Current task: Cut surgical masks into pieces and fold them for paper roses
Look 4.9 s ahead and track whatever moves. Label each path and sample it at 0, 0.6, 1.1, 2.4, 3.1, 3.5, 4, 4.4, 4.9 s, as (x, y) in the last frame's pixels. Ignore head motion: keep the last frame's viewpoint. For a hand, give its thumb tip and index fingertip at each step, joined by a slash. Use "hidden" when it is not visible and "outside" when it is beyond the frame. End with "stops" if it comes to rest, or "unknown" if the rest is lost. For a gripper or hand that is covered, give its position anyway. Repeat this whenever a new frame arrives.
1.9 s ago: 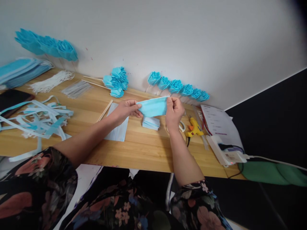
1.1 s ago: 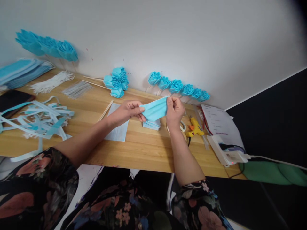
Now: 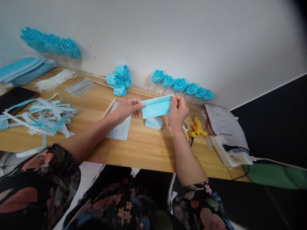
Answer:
folded blue mask piece: (157, 107) (156, 107) (155, 106) (157, 108) (151, 112) (156, 98) (150, 95) (151, 101) (146, 103)
left hand: (147, 105)/(140, 109) (147, 104)/(140, 108) (147, 103)/(140, 107) (145, 107)/(142, 107) (154, 107)/(154, 100) (159, 91)/(156, 94) (148, 85)/(146, 90) (150, 91)/(143, 99) (145, 93)/(143, 98)
right hand: (175, 96)/(171, 100) (174, 96)/(170, 100) (173, 96)/(169, 100) (172, 96)/(168, 101) (160, 103)/(158, 104) (155, 102)/(153, 99) (142, 108)/(147, 116) (147, 104)/(145, 107) (151, 102)/(150, 106)

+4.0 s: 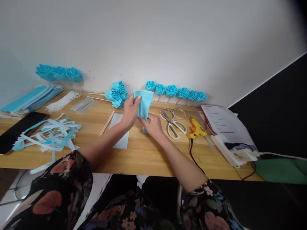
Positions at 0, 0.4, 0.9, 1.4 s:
folded blue mask piece: (143, 104) (144, 109) (141, 111) (145, 121)
left hand: (140, 96)/(140, 100) (142, 101)/(137, 108) (139, 103)/(138, 108) (149, 112)/(147, 115)
right hand: (138, 117)/(144, 123) (141, 113)/(140, 115) (144, 110)/(145, 114) (150, 108)/(151, 113)

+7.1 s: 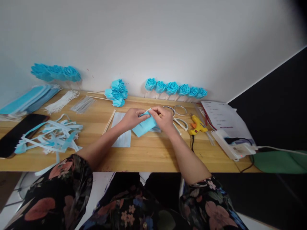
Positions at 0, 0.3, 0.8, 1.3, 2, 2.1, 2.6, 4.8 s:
folded blue mask piece: (144, 125) (153, 113) (153, 114) (153, 115) (143, 111) (143, 110) (138, 110) (141, 115)
left hand: (149, 116)/(144, 120) (147, 113)/(143, 116) (149, 114)/(143, 115) (146, 115)/(143, 116) (143, 104)/(142, 105) (142, 103)/(142, 105) (134, 101)/(134, 105) (146, 107)/(142, 111)
right hand: (150, 110)/(150, 113) (163, 103)/(162, 106) (164, 102)/(163, 106) (161, 104)/(160, 107) (142, 116)/(144, 113) (142, 116)/(144, 116) (135, 123)/(143, 128) unknown

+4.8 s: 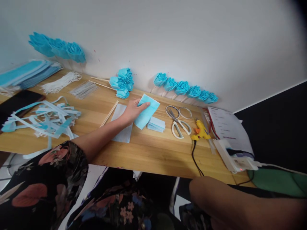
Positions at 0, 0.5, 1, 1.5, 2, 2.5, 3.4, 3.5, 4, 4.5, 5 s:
folded blue mask piece: (146, 111) (146, 112) (147, 115) (147, 122) (160, 110) (160, 109) (162, 114) (162, 114) (156, 111) (151, 118) (154, 113)
left hand: (154, 103)/(148, 106) (153, 103)/(147, 107) (155, 107)/(150, 109) (156, 115)/(154, 117) (154, 110)/(148, 113) (153, 108)/(148, 110) (155, 116)/(150, 117) (155, 117)/(149, 118) (151, 100)/(151, 94) (156, 111)/(153, 114) (156, 108)/(152, 113)

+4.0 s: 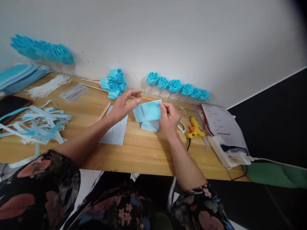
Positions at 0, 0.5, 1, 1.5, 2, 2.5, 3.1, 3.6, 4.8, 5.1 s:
folded blue mask piece: (148, 111) (143, 119) (145, 113) (136, 102) (140, 113) (142, 121) (155, 110) stops
left hand: (142, 100)/(142, 94) (148, 111)/(145, 114) (147, 108)/(144, 113) (133, 91)/(135, 96) (141, 102)/(139, 108) (147, 112)/(143, 116) (144, 110)/(138, 113) stops
right hand: (161, 104)/(159, 107) (151, 110)/(149, 112) (147, 111)/(148, 107) (138, 117)/(144, 123) (155, 106)/(148, 111) (151, 108)/(150, 112) (171, 100)/(168, 105) stops

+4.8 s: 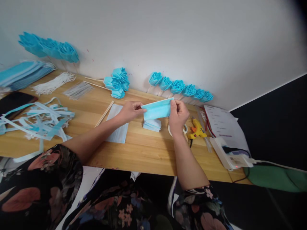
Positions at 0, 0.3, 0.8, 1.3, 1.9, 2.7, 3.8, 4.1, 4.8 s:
folded blue mask piece: (157, 109) (156, 109) (155, 110) (146, 118) (141, 104) (143, 122) (143, 124) (152, 115) (148, 117)
left hand: (146, 110)/(142, 112) (147, 110)/(142, 113) (147, 106)/(146, 105) (150, 111)/(146, 113) (140, 94)/(140, 97) (149, 111)/(146, 115) (151, 113)/(145, 117) (150, 115)/(145, 116) (152, 112)/(152, 107)
right hand: (173, 100)/(170, 104) (173, 101)/(169, 104) (170, 102)/(166, 105) (150, 110)/(150, 108) (141, 116)/(144, 121) (152, 108)/(150, 110) (152, 108)/(152, 113) (166, 102)/(164, 108) (156, 108)/(153, 109)

